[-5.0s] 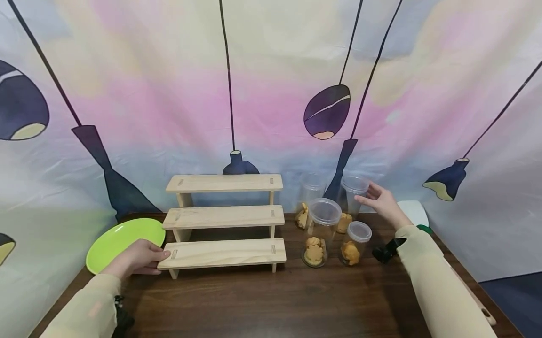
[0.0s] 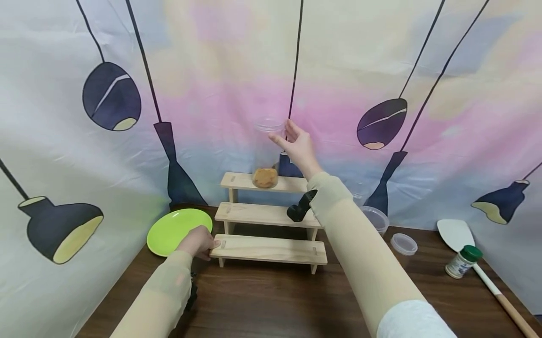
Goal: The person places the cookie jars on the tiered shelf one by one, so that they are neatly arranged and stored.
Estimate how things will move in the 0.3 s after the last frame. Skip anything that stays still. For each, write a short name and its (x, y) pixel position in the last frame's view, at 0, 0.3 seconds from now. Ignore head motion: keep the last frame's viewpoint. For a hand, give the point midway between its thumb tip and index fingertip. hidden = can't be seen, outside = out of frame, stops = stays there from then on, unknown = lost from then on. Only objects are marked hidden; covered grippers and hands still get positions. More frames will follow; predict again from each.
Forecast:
right hand: (273, 125) (294, 125)

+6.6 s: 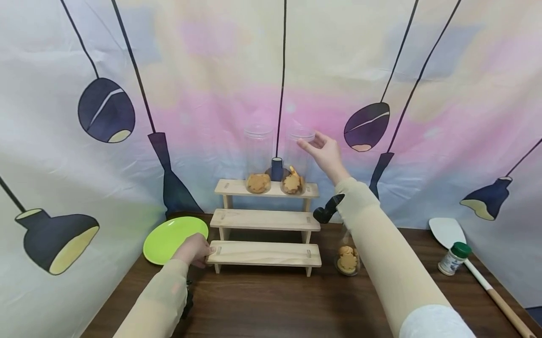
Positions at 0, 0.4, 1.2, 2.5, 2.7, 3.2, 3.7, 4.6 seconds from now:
tall clear cookie jar: (351, 248) (351, 248) (351, 248) (357, 242) (357, 242) (357, 242) (358, 241) (355, 214)
right hand: (296, 134) (306, 136) (338, 155) (364, 221) (363, 224) (360, 223) (363, 221) (362, 191)

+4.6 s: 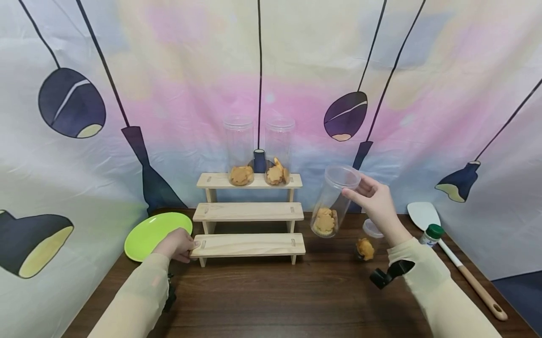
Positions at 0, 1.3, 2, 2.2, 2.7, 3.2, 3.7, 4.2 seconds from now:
tall clear cookie jar: (334, 202) (267, 187) (240, 186) (237, 185) stops
right hand: (341, 180) (266, 163) (236, 163) (231, 160) (231, 160) (238, 164) (268, 179) (310, 194)

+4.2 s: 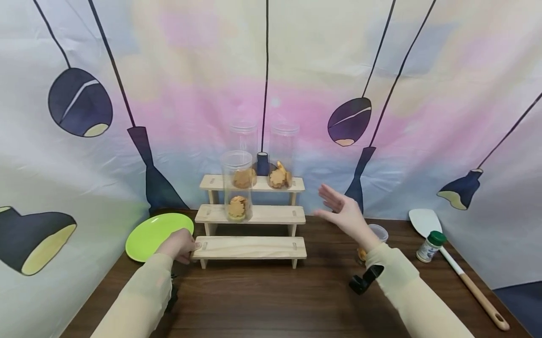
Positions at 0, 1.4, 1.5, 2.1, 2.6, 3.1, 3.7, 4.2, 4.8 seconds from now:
small clear cookie jar: (372, 242) (372, 242) (373, 246) (373, 246) (371, 247) (358, 233) (324, 210) (299, 202) (283, 199)
right hand: (312, 197) (375, 232) (374, 232) (376, 234) (375, 234) (362, 219) (327, 196) (300, 187) (280, 185)

